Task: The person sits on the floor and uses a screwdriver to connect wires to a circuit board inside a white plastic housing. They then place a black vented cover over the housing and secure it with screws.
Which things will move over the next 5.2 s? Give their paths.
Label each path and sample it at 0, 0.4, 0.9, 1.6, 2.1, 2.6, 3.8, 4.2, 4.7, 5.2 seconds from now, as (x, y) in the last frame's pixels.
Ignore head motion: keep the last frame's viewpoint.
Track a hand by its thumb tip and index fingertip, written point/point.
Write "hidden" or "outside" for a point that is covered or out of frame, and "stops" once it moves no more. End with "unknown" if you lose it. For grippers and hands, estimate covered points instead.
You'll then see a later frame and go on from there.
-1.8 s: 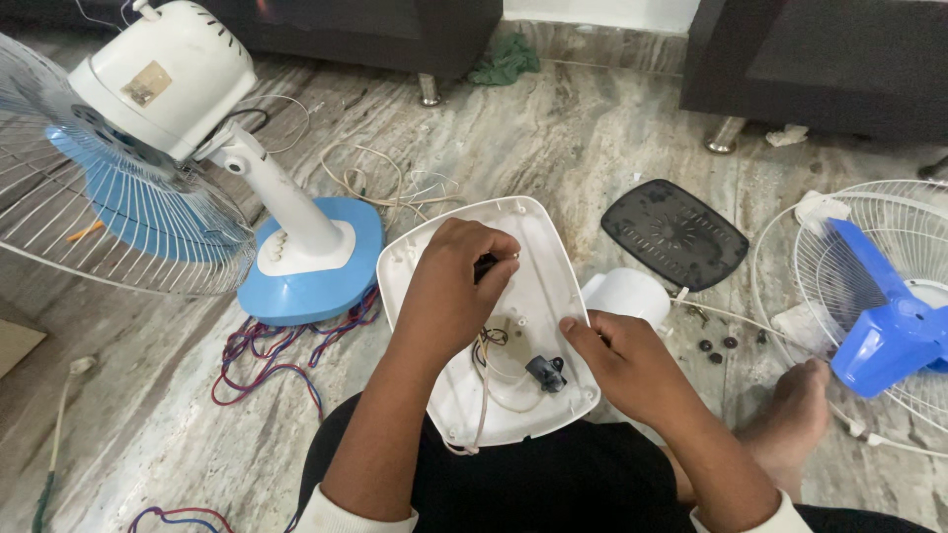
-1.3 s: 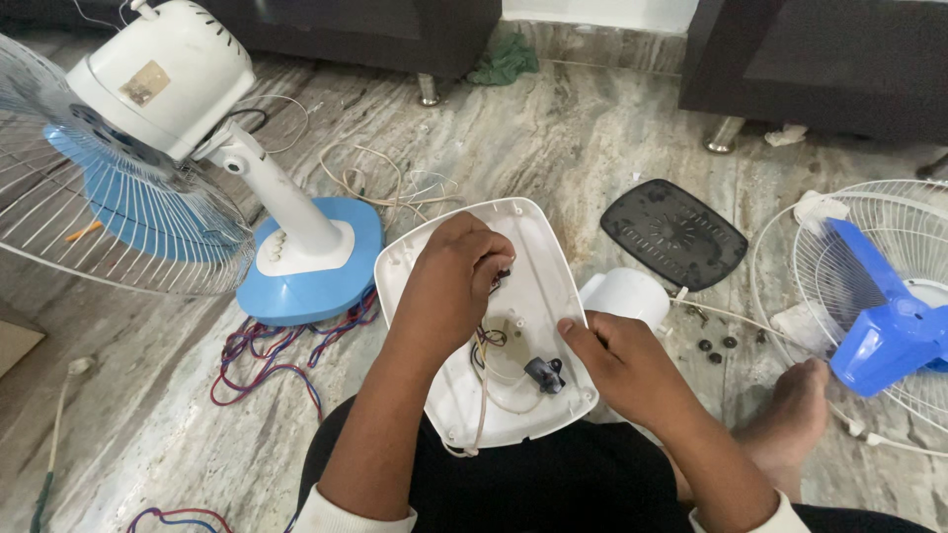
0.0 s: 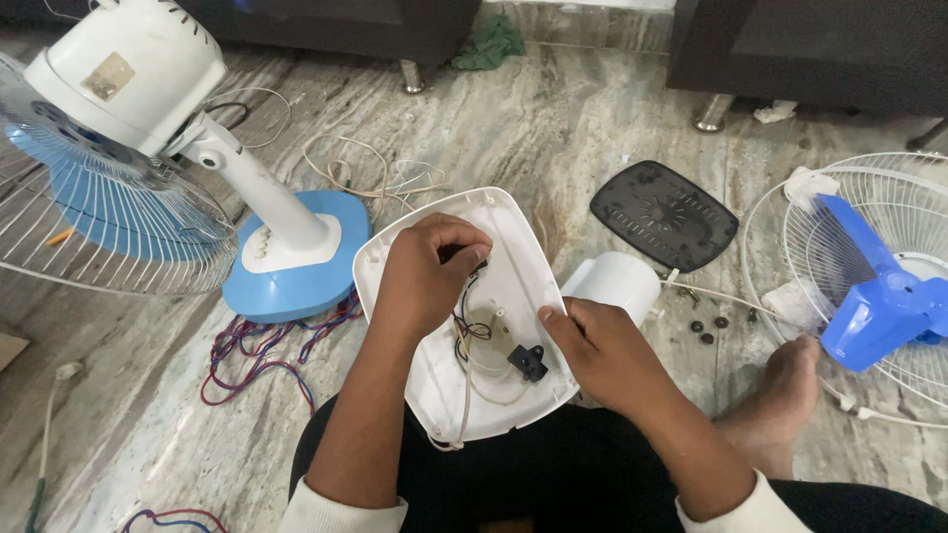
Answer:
white plastic fan base housing: (467, 317) (467, 317) (473, 328) (491, 331) (492, 332) (501, 339) (504, 342) (507, 342) stops
green screwdriver: hidden hidden hidden hidden (663, 260) (601, 304) (584, 307) (588, 308) (596, 304) (600, 302)
left hand: (483, 255)/(481, 248) (484, 251)/(484, 241) (486, 262)/(484, 253) (458, 211)/(444, 197) (494, 258)/(483, 203) (508, 280)/(500, 269) (521, 295)/(509, 267) (525, 296)/(516, 270) (533, 301)/(524, 275) (534, 300)/(527, 271)
right hand: (545, 314)/(556, 340) (544, 314)/(555, 340) (547, 324)/(568, 348) (561, 331)/(562, 342) (658, 279)/(666, 203) (579, 311)/(590, 290) (569, 313)/(574, 295) (569, 310)/(572, 297) (586, 306)/(591, 294) (583, 319)/(592, 290)

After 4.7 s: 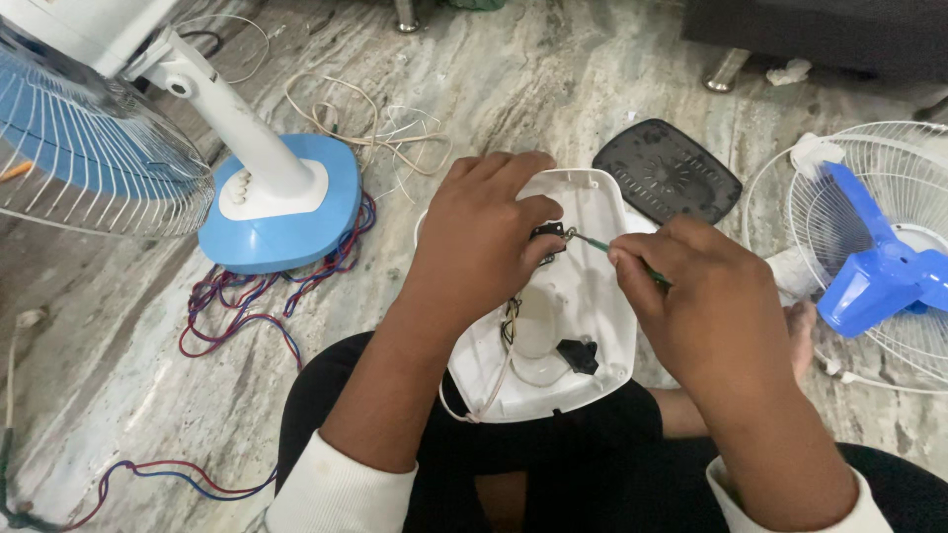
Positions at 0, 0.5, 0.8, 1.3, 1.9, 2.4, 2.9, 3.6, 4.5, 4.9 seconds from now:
green screwdriver: (628, 258) (633, 256) (635, 253) (633, 258) (631, 258) (625, 258) (601, 243) (596, 245) (586, 234) (589, 242)
right hand: (617, 259)/(623, 247) (613, 273)/(625, 242) (618, 265)/(628, 239) (618, 269)/(619, 242) (613, 267)/(621, 244) (615, 264)/(622, 251) (605, 269)/(621, 252) (599, 264)/(623, 242) (624, 260)/(620, 241) (606, 253)/(613, 278)

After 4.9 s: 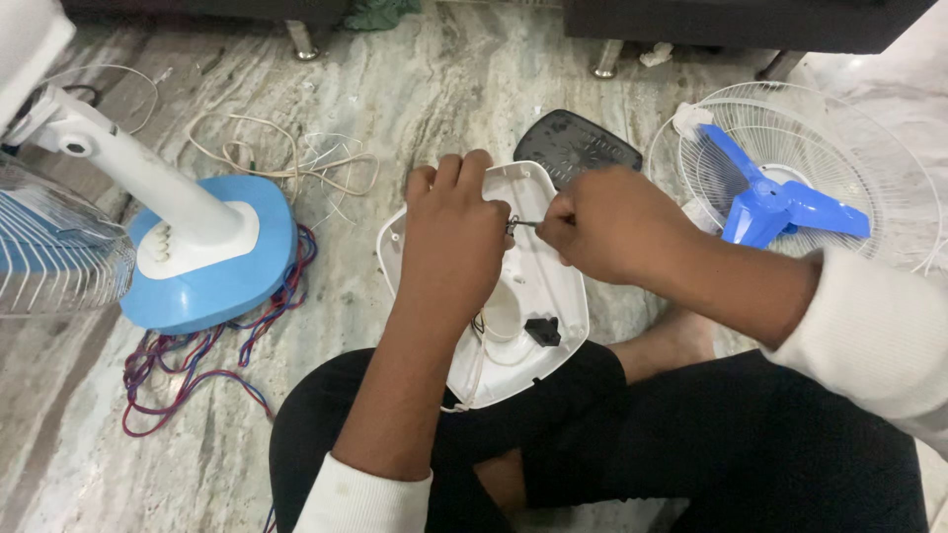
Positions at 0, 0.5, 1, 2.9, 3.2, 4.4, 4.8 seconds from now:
white plastic fan base housing: (487, 284) (491, 285) (488, 286) (494, 278) (509, 262) (500, 256) (494, 255)
green screwdriver: (533, 224) (527, 222) (542, 223) (745, 37) (695, 87) (514, 268) (508, 254)
small black capacitor: (544, 330) (544, 330) (544, 330) (544, 330) (544, 330) (497, 296) (487, 290)
left hand: (507, 245)/(498, 222) (510, 236)/(501, 226) (512, 237)/(500, 222) (511, 229)/(513, 195) (500, 191)/(490, 172) (490, 168)/(479, 166) (486, 166)/(475, 164)
right hand: (550, 231)/(561, 252) (566, 253)/(564, 238) (555, 238)/(561, 218) outside (603, 262)/(579, 257) (518, 307)/(489, 284) (516, 283)/(474, 268)

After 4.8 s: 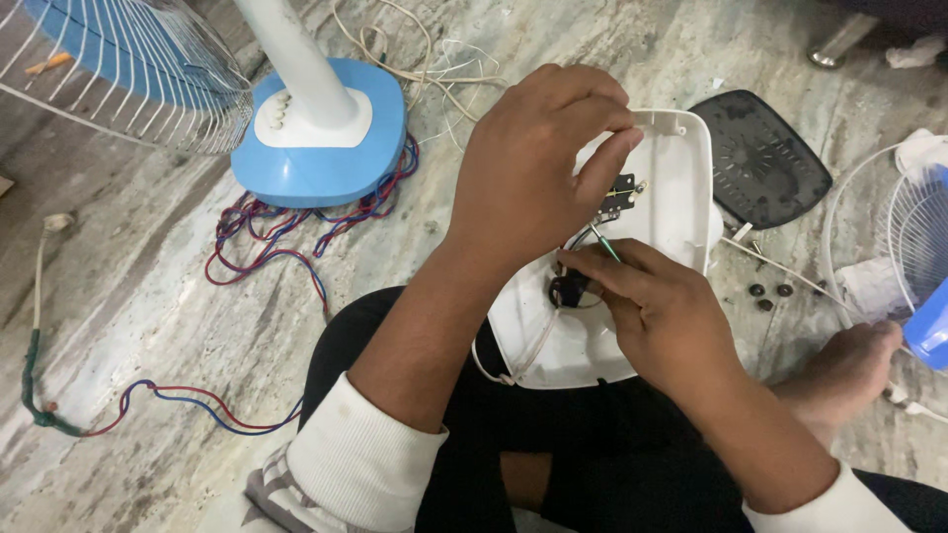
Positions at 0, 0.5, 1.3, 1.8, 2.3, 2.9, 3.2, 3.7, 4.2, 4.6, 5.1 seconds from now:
white plastic fan base housing: (595, 249) (587, 253) (586, 231) (579, 223) (571, 226) (580, 239) (590, 242) (615, 252) (626, 258) stops
green screwdriver: (610, 250) (604, 250) (598, 226) (761, 232) hidden hidden hidden hidden (850, 245) (675, 223) (664, 221)
small black capacitor: (570, 286) (562, 282) (558, 259) (572, 252) (573, 254) (575, 239) (575, 243) (599, 246) (603, 256) (605, 259) (598, 264)
left hand: (630, 136)/(617, 129) (619, 144)/(609, 130) (535, 273)/(563, 221) (551, 264)/(559, 245) (553, 267)/(569, 242) (552, 252)/(555, 232) (552, 256)/(555, 236) (578, 256)/(580, 247) (581, 273)/(584, 268) (580, 276)/(591, 263) (576, 265)/(594, 245)
right hand: (605, 286)/(564, 252) (593, 285)/(558, 253) (586, 265)/(569, 230) (689, 248)/(708, 221) (650, 262)/(636, 294) (718, 255)/(676, 319) (806, 291)/(802, 287) (730, 305)/(732, 295) (743, 226)/(765, 213) (619, 257)/(620, 223) (611, 269)/(614, 246)

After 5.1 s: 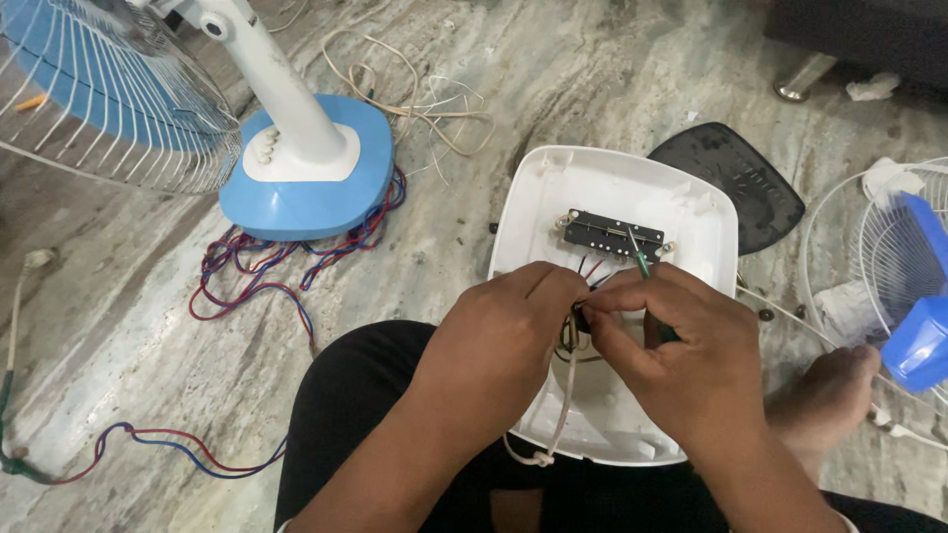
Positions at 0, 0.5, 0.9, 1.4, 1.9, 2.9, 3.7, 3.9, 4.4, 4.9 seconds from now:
white plastic fan base housing: (613, 305) (612, 307) (617, 311) (609, 309) (609, 311) (618, 325) (619, 322) (623, 318) (621, 312) (667, 336)
green screwdriver: (646, 272) (613, 278) (642, 286) (668, 291) (711, 321) (649, 285) (643, 286) (642, 280) (613, 264) (654, 254)
small black capacitor: (582, 315) (585, 319) (619, 342) (629, 346) (635, 365) hidden hidden (590, 332) (587, 338) (633, 355)
left hand: (560, 319)/(578, 298) (564, 328)/(588, 303) (563, 335)/(592, 299) (552, 335)/(583, 303) (539, 338)/(584, 295) (588, 353)/(613, 288) (578, 360)/(615, 300) (560, 322)/(579, 286) (566, 285)/(559, 292) (578, 284)/(580, 304)
right hand: (596, 320)/(598, 297) (584, 339)/(595, 317) (602, 341)/(611, 323) (622, 362)/(635, 317) (662, 379)/(670, 365) (620, 333)/(660, 331) (610, 333)/(633, 323) (594, 325)/(607, 310) (583, 328)/(590, 313) (638, 342)/(636, 334)

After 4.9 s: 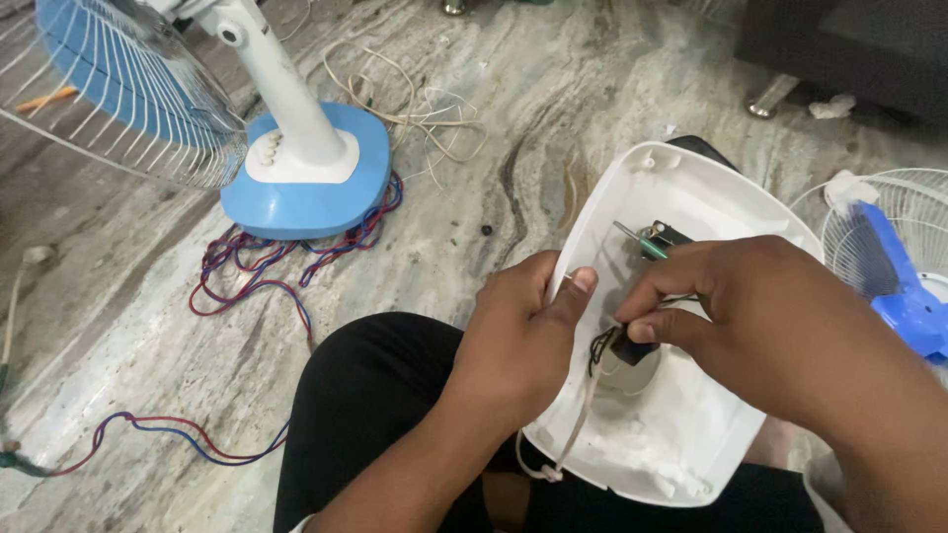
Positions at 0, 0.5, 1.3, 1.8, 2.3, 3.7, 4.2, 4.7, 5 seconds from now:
white plastic fan base housing: (667, 323) (635, 332) (635, 286) (635, 289) (646, 304) stops
green screwdriver: (653, 249) (686, 240) (696, 251) (768, 222) (729, 229) (699, 242) (694, 243) (691, 249) (691, 251)
small black capacitor: (634, 343) (629, 316) (610, 280) (609, 285) (625, 299) stops
left hand: (585, 274)/(584, 295) (590, 252)/(596, 253) (588, 286)/(638, 217) (588, 285)/(627, 238) (601, 295)/(634, 240) (607, 292)/(638, 252) stops
right hand: (639, 331)/(636, 324) (613, 284)/(633, 261) (708, 278)/(693, 201) (738, 220)/(692, 219) (691, 235)/(784, 172) (658, 263)/(724, 173) (650, 261)/(724, 172) (642, 267)/(709, 189) (644, 265)/(712, 182)

